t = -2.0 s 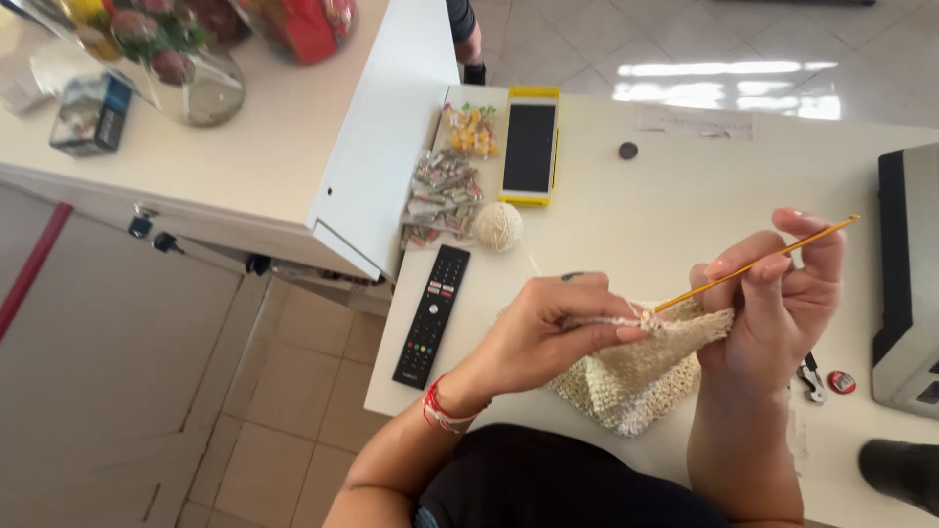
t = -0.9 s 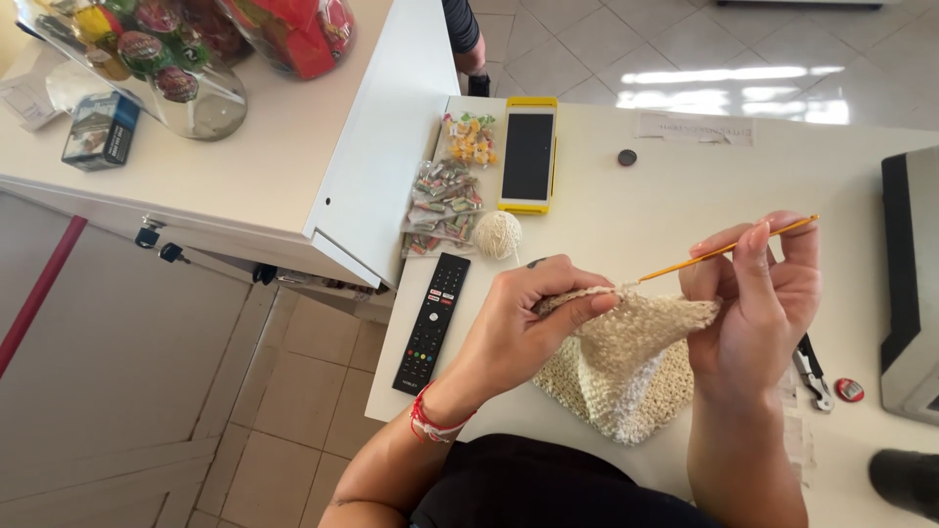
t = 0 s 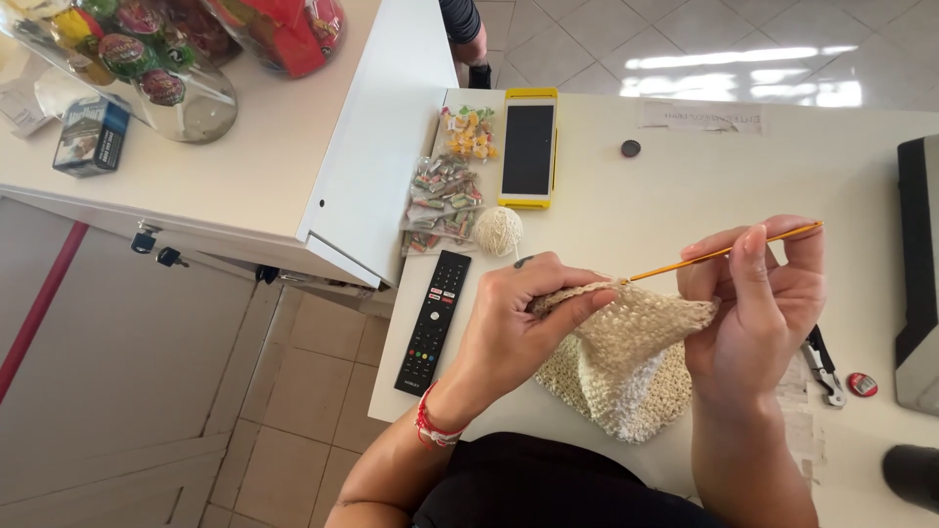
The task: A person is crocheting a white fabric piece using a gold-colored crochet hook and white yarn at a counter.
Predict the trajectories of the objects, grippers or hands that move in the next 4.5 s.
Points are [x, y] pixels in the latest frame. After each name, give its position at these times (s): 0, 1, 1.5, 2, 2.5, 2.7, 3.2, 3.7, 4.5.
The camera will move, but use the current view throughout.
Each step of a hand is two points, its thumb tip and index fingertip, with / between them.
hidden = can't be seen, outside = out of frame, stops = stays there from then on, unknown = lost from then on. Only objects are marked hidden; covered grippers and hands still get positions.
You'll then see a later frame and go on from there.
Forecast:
gold crochet hook: [722, 252] [648, 325] [714, 269] [660, 323] [684, 279] [708, 271] [690, 243] [656, 250] [712, 276]
white crocheted fabric piece: [619, 356] [599, 364] [608, 361] [594, 365] [598, 372] [604, 375] [598, 364] [600, 362] [612, 380]
left hand: [606, 299]/[612, 283] [600, 297]/[591, 284] [599, 301]/[609, 297] [583, 277]/[574, 263] [601, 299]/[615, 289] [598, 312]/[599, 325] [574, 285]/[589, 302] [603, 292]/[600, 287] [599, 315]/[602, 312]
right hand: [755, 231]/[756, 251] [641, 323]/[644, 338] [740, 261]/[748, 265] [655, 322]/[654, 303] [709, 283]/[724, 283] [740, 262]/[743, 264] [718, 223]/[712, 237] [681, 232]/[693, 254] [730, 259]/[721, 269]

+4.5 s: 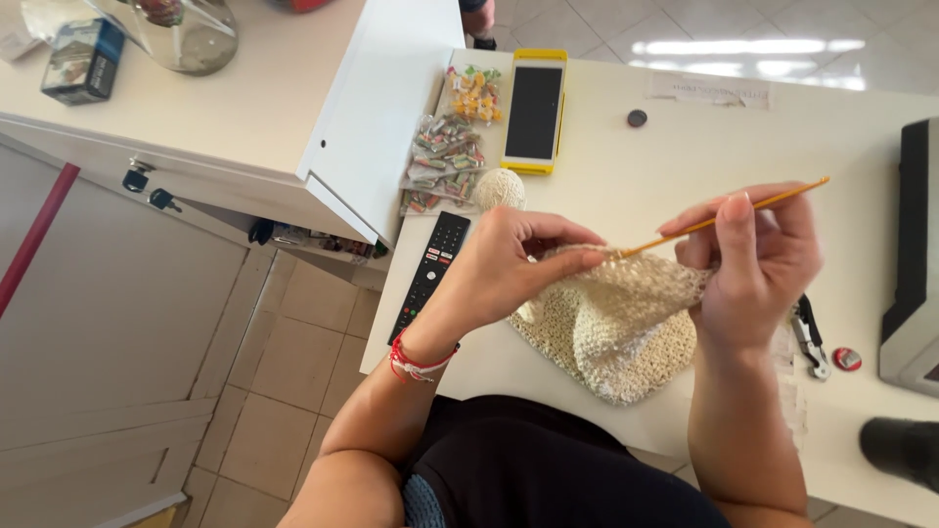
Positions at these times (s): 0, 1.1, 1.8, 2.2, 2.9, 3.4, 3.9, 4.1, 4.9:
gold crochet hook: [719, 220] [677, 252] [739, 249] [750, 253] [662, 255] [749, 218] [663, 252] [724, 241] [727, 216]
white crocheted fabric piece: [612, 323] [616, 328] [625, 297] [618, 305] [609, 312] [626, 314] [613, 321] [626, 318] [629, 321]
left hand: [604, 257]/[605, 256] [622, 264]/[629, 247] [618, 227]/[625, 218] [616, 237]/[622, 236] [615, 240]/[617, 226] [625, 259]/[638, 239] [624, 248]/[631, 226] [645, 270]/[657, 232] [630, 281]/[643, 278]
right hand: [740, 201]/[728, 215] [685, 259]/[701, 259] [751, 235]/[782, 255] [770, 245]/[801, 256] [659, 251]/[680, 264] [782, 199]/[769, 211] [676, 255]/[665, 241] [747, 243]/[756, 237] [764, 186]/[746, 193]

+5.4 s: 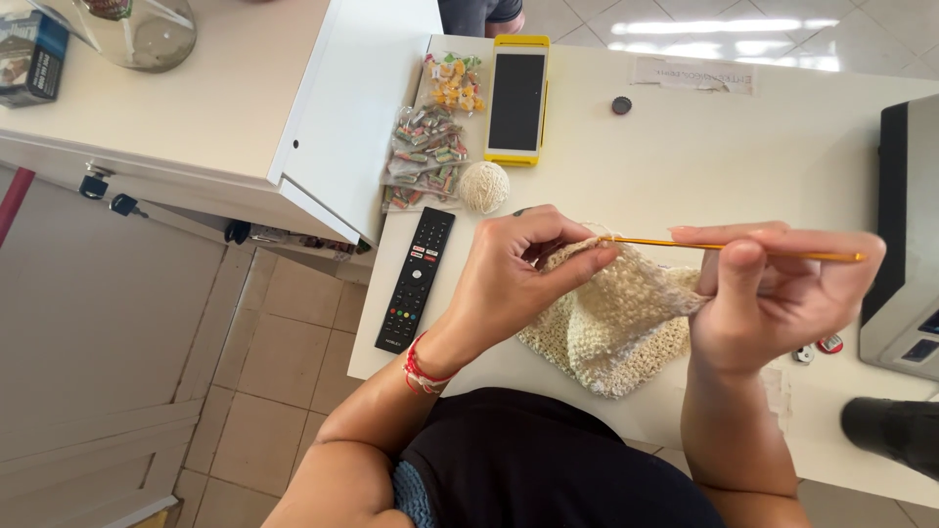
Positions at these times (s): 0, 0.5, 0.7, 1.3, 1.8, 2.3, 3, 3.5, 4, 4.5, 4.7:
gold crochet hook: [731, 248] [662, 248] [731, 224] [718, 269] [676, 261] [737, 223] [690, 213] [605, 153] [613, 187] [640, 181] [634, 196]
white crocheted fabric piece: [609, 317] [603, 317] [606, 311] [613, 309] [614, 323] [620, 329] [611, 314] [620, 285] [592, 294] [578, 291] [579, 289]
left hand: [610, 256]/[599, 252] [604, 248]/[611, 228] [596, 242]/[612, 241] [591, 231]/[601, 199] [617, 259]/[631, 227] [608, 280]/[615, 297] [598, 244]/[603, 229] [540, 186]/[550, 194] [561, 222]/[555, 206] [545, 206]/[546, 214] [543, 207]/[546, 211]
right hand: [748, 242]/[775, 245] [675, 237]/[656, 250] [761, 216]/[773, 217] [740, 278]/[796, 274] [697, 268]/[693, 259] [779, 203]/[766, 203] [717, 200]/[716, 221] [783, 250]/[798, 248] [617, 176]/[601, 177] [643, 170]/[647, 175] [630, 192]/[631, 193]

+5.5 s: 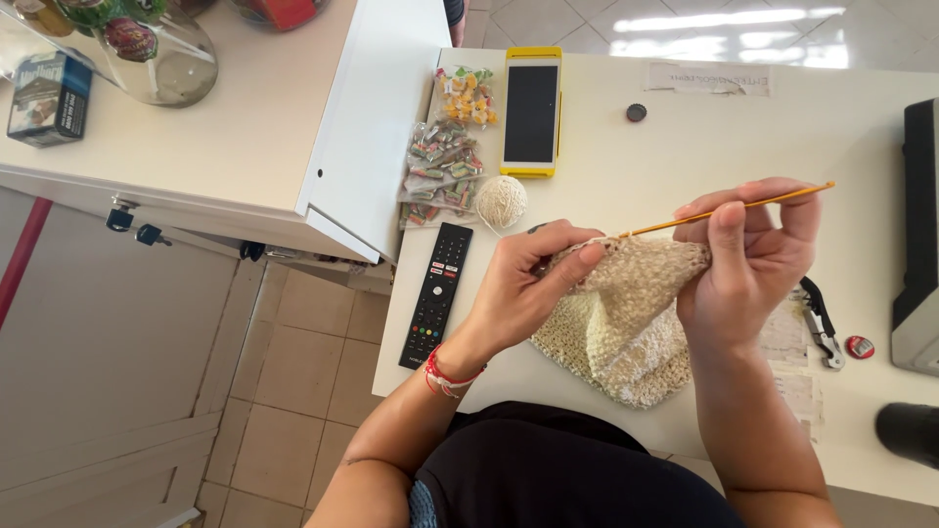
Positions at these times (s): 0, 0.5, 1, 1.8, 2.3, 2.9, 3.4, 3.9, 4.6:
gold crochet hook: [725, 211] [657, 271] [739, 223] [699, 222] [667, 282] [723, 242] [712, 259] [755, 235] [711, 233]
white crocheted fabric piece: [621, 317] [618, 322] [638, 331] [629, 322] [624, 330] [634, 324] [632, 333] [646, 341] [642, 340]
left hand: [598, 252]/[609, 250] [603, 237]/[595, 223] [627, 286]/[631, 296] [604, 264]/[606, 261] [614, 266]/[604, 254] [609, 257]/[610, 241] [627, 281]/[628, 263] [648, 327]/[660, 327] [622, 276]/[620, 261]
right hand: [731, 204]/[747, 198] [643, 262]/[660, 272] [754, 218]/[757, 204] [721, 208]/[733, 222] [661, 279]/[683, 287] [742, 238]/[758, 237] [723, 267]/[739, 253] [781, 211]/[773, 201] [715, 221]/[726, 235]

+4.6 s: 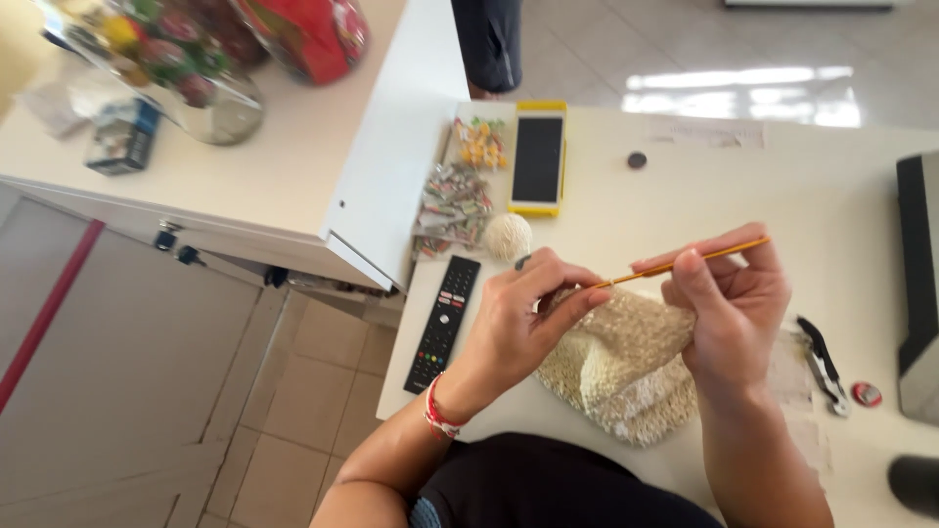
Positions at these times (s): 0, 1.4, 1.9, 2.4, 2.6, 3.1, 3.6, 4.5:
gold crochet hook: [682, 264] [714, 255] [777, 274] [691, 324] [753, 302] [724, 310] [758, 315] [773, 311]
white crocheted fabric piece: [621, 361] [649, 388] [678, 387] [662, 401] [668, 400] [661, 397] [681, 414] [675, 405]
left hand: [601, 300]/[601, 287] [608, 309]/[590, 343] [642, 319]/[647, 306] [651, 333]/[645, 317] [648, 346]/[652, 331] [621, 316]/[607, 290] [671, 370]/[674, 345] [653, 351]/[637, 339]
right hand: [684, 252]/[697, 266] [713, 242]/[717, 257] [774, 267]/[812, 255] [674, 336]/[722, 346] [761, 305]/[772, 290] [736, 309]/[763, 311] [786, 319]/[788, 295] [790, 308]/[802, 292]

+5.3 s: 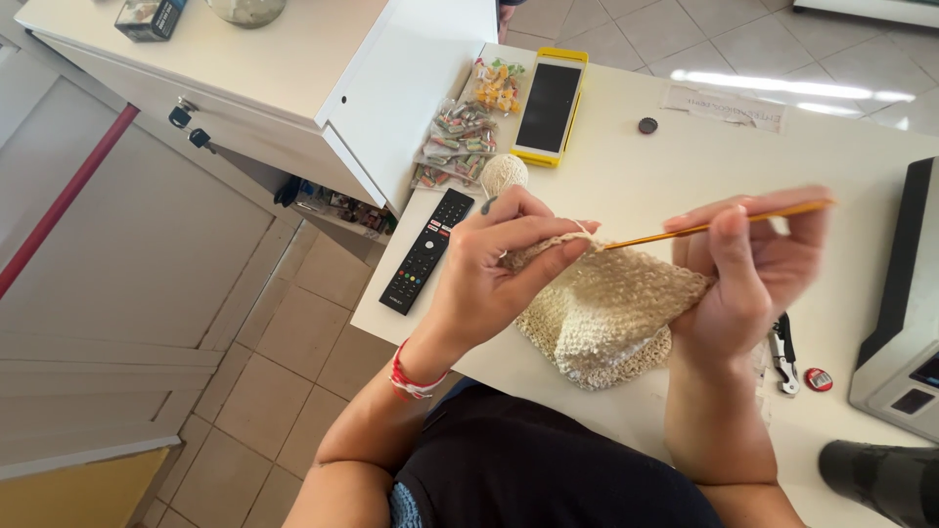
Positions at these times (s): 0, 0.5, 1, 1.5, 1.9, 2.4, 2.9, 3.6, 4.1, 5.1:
gold crochet hook: [716, 226] [624, 260] [719, 220] [698, 218] [705, 258] [646, 232] [689, 203] [680, 287] [694, 235] [713, 270]
white crocheted fabric piece: [605, 312] [586, 322] [613, 324] [606, 309] [598, 311] [589, 307] [613, 292] [595, 308] [610, 321] [604, 315]
left hand: [581, 248]/[591, 218] [584, 238]/[589, 208] [598, 294]/[612, 281] [602, 253]/[590, 239] [590, 244]/[576, 230] [586, 243]/[589, 217] [591, 232]/[601, 191] [570, 233]/[570, 205] [599, 291]/[610, 263] [589, 261]/[581, 250]
right hand: [734, 211]/[746, 216] [617, 268]/[612, 265] [740, 205]/[741, 198] [718, 208]/[728, 219] [698, 253]/[737, 250] [656, 225]/[641, 240] [712, 191]/[725, 208] [675, 287]/[695, 284] [719, 221]/[723, 223] [707, 256]/[711, 265]

